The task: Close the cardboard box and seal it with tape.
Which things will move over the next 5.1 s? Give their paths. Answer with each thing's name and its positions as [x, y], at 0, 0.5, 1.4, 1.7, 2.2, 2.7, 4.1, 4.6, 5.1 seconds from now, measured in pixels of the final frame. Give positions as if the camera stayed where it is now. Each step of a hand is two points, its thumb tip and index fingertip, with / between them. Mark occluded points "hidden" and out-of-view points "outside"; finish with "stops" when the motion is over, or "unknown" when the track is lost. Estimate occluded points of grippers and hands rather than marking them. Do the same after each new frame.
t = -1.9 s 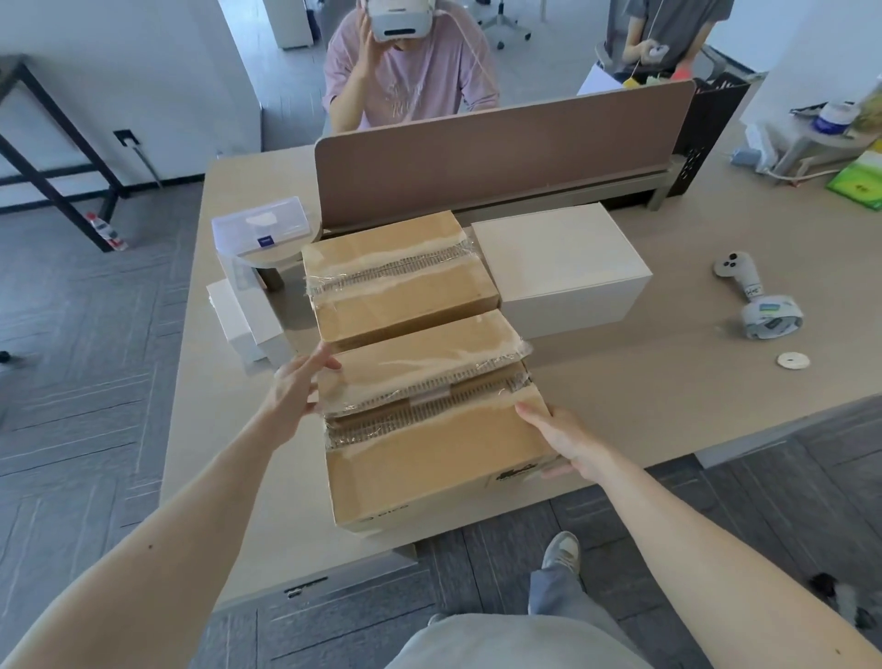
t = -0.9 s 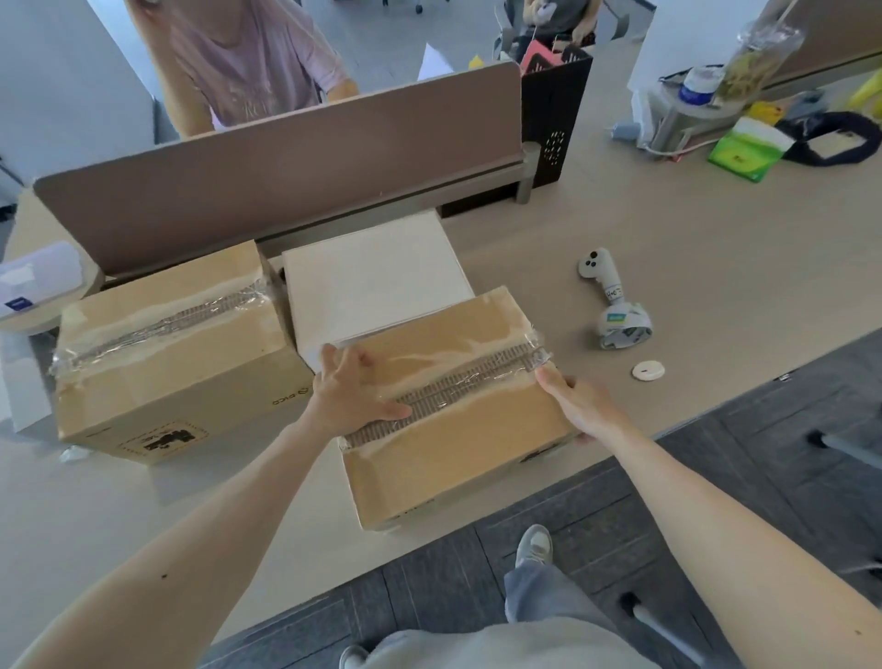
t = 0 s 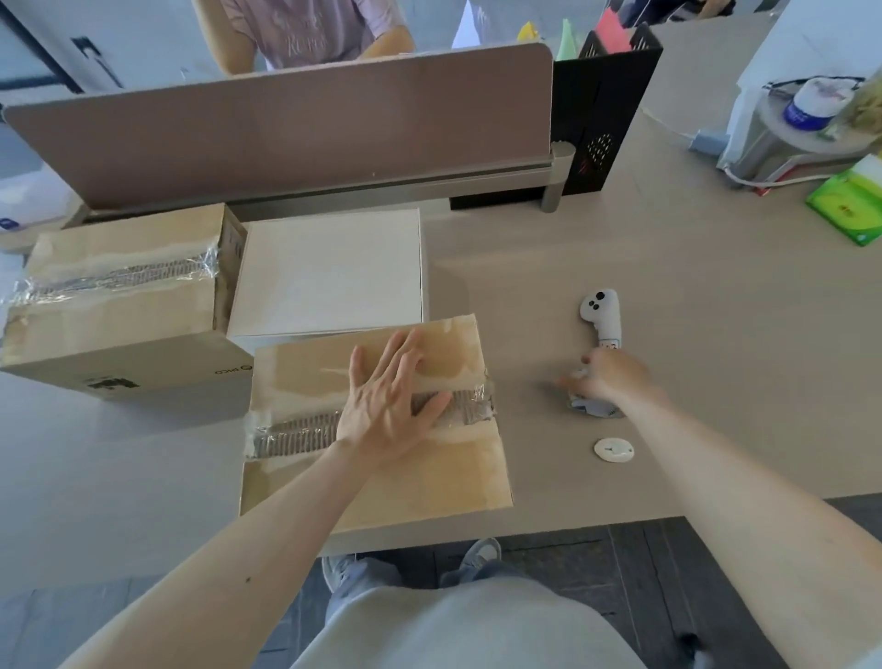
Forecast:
brown cardboard box: [375, 428] [374, 429] [384, 438] [384, 438] [384, 438] [384, 438] [387, 432] [358, 437] [354, 437]
roll of clear packing tape: [595, 397] [599, 414] [518, 380] [415, 419] [315, 426] [322, 431] [314, 443] [312, 442] [301, 427]
left hand: [443, 389]/[421, 358] [445, 390]/[420, 358] [411, 380]/[427, 362] [367, 387]/[368, 396] [237, 409]/[235, 424] [213, 425]/[219, 441] [275, 431]/[286, 469] [260, 377]/[269, 352] [260, 378]/[268, 347]
right hand: [560, 380]/[587, 385] [562, 409]/[578, 411] [483, 370]/[472, 356] [364, 420]/[359, 397] [243, 431]/[273, 406] [250, 431]/[280, 408] [271, 419]/[273, 403] [260, 417]/[267, 402] [250, 421]/[296, 422]

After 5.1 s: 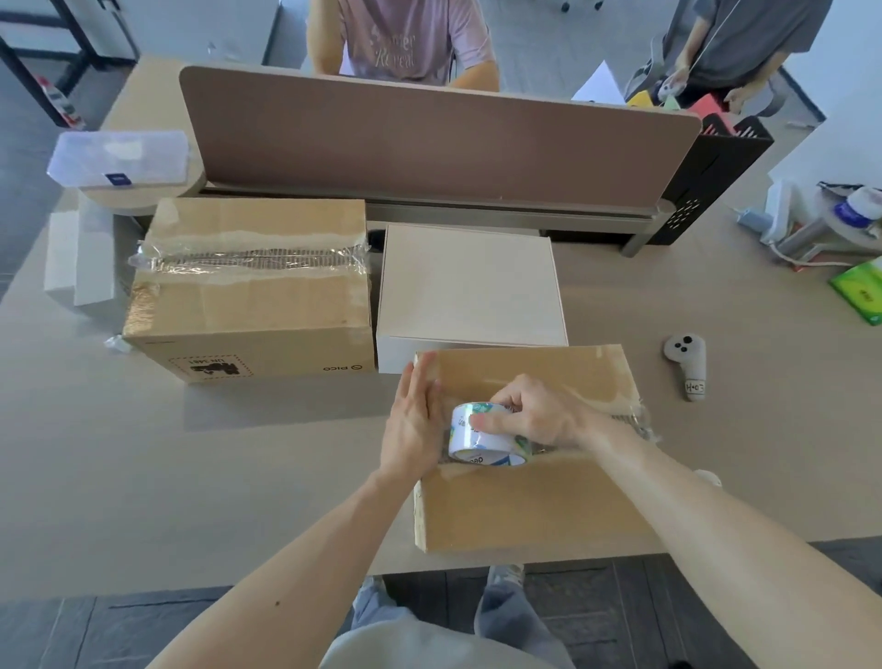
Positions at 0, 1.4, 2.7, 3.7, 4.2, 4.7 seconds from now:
brown cardboard box: [531, 448] [554, 454] [569, 454] [556, 452] stops
roll of clear packing tape: [488, 435] [555, 434] [602, 428] [650, 430] [641, 430] [667, 432]
left hand: [433, 381]/[438, 350] [503, 444]/[450, 384] [546, 444]/[479, 379] [552, 451]/[485, 381] [602, 458]/[531, 380] [597, 455]/[530, 380]
right hand: [466, 424]/[520, 429] [540, 422]/[583, 427] [567, 418]/[636, 417] [619, 430]/[666, 404] [624, 424]/[666, 413] [638, 420]/[689, 419]

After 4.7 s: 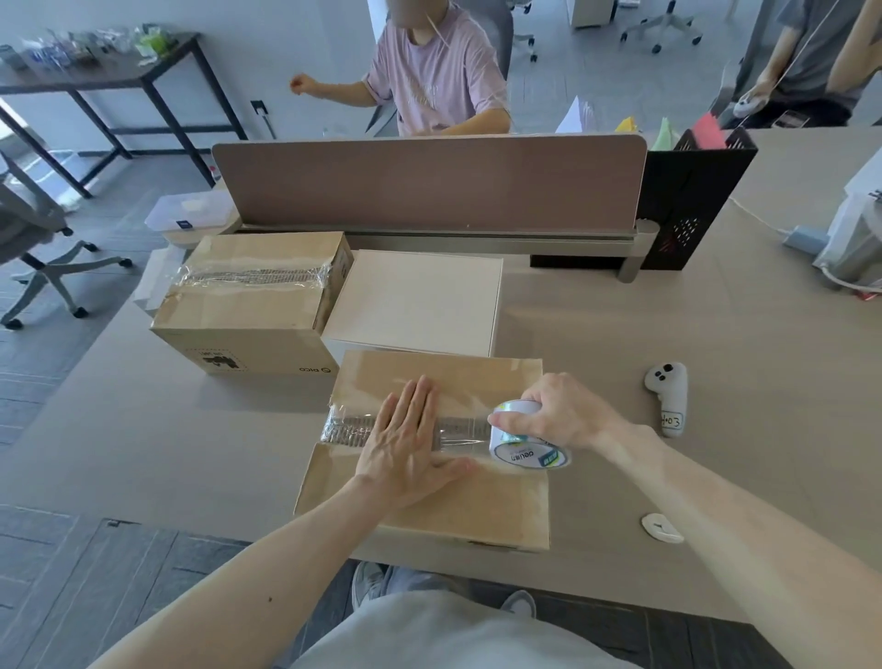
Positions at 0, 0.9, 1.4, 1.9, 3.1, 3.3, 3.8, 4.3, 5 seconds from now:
brown cardboard box: [430, 448] [431, 442] [435, 440] [434, 447] [459, 456] stops
roll of clear packing tape: [528, 436] [591, 453] [591, 467] [578, 466] [578, 469] [578, 465] [601, 461] [619, 458] [628, 464]
small white oval cutter: [661, 527] [661, 527] [661, 527] [661, 527] [681, 510] [665, 531] [590, 508] [577, 481] [572, 445]
left hand: [473, 456]/[429, 381] [515, 467]/[495, 395] [516, 467]/[495, 397] [571, 456]/[544, 420] [568, 468]/[553, 440] [573, 468]/[562, 448] [582, 467]/[578, 458] [595, 474]/[591, 460] [575, 435]/[589, 451]
right hand: [490, 418]/[549, 424] [557, 432]/[617, 430] [541, 445]/[602, 444] [657, 451]/[667, 456] [678, 517]/[672, 506] [668, 538]/[660, 523] [593, 515]/[581, 536] [578, 487]/[574, 510] [574, 447]/[584, 455]

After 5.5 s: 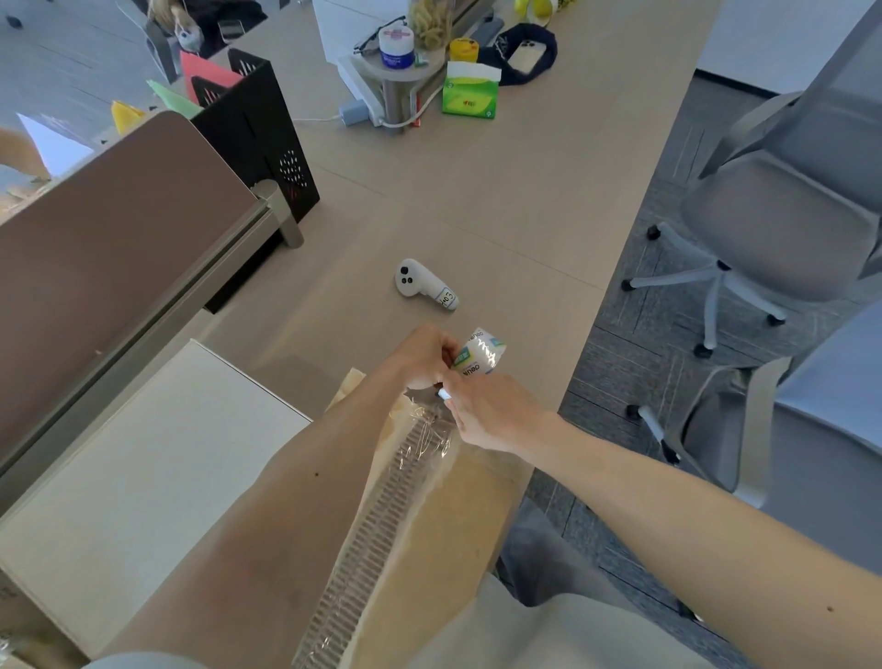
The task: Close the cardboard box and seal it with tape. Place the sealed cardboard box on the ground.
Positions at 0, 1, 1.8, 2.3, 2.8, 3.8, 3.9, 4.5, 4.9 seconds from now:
brown cardboard box: [407, 524] [407, 524] [407, 524] [407, 524] [407, 524] [376, 530] [376, 542] [374, 531] [377, 530]
roll of clear packing tape: [477, 355] [471, 334] [483, 331] [489, 332] [482, 336] stops
small white oval cutter: [445, 395] [489, 397] [493, 388] stops
left hand: [439, 387]/[457, 379] [458, 360]/[456, 350] [464, 350]/[458, 333] [454, 356]/[439, 345] [442, 363]/[412, 354] [331, 586]/[257, 590] [329, 597]/[242, 612] [311, 604]/[210, 662] [313, 598]/[270, 629]
right hand: [454, 396]/[445, 370] [500, 400]/[493, 384] [497, 330]/[487, 322] [506, 329]/[491, 319] [500, 339]/[477, 323] [361, 568]/[318, 544] [361, 557]/[316, 519] [386, 474]/[373, 372] [394, 475]/[399, 464]

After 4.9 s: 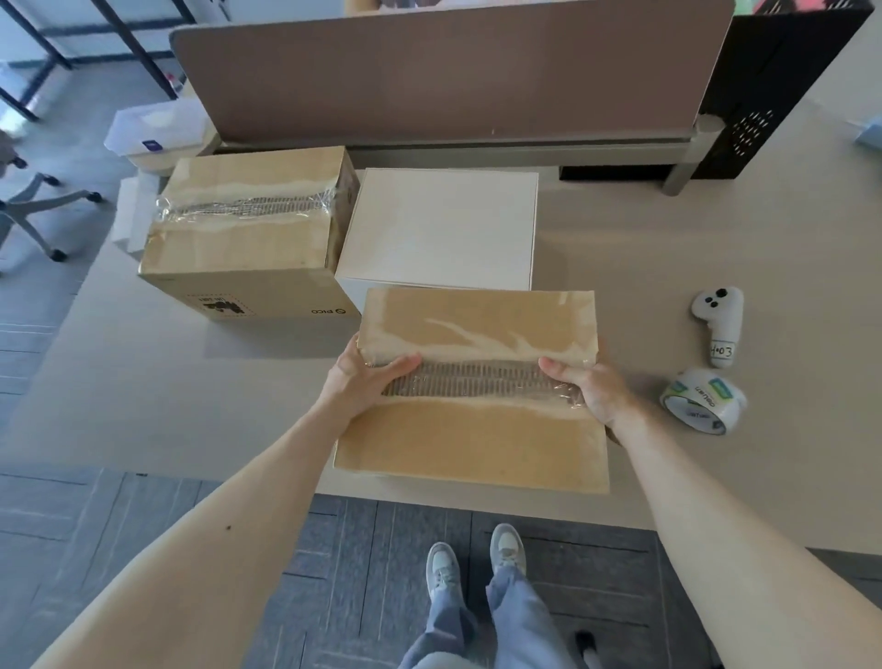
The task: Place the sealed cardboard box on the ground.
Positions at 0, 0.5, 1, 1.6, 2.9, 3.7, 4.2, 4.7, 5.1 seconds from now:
brown cardboard box: [477, 386] [478, 406] [287, 408] outside outside [84, 341] [152, 354] [163, 356] [166, 360]
left hand: [419, 357]/[388, 345] [408, 367]/[369, 393] [168, 379]/[179, 410] outside outside [57, 325]/[50, 340] [126, 340]/[120, 351] [138, 344]/[132, 355] [142, 348]/[137, 357]
right hand: [529, 370]/[536, 375] [544, 366]/[576, 386] [355, 363]/[416, 381] outside outside [105, 331]/[125, 343] [174, 349]/[189, 358] [185, 350]/[204, 358] [188, 355]/[208, 362]

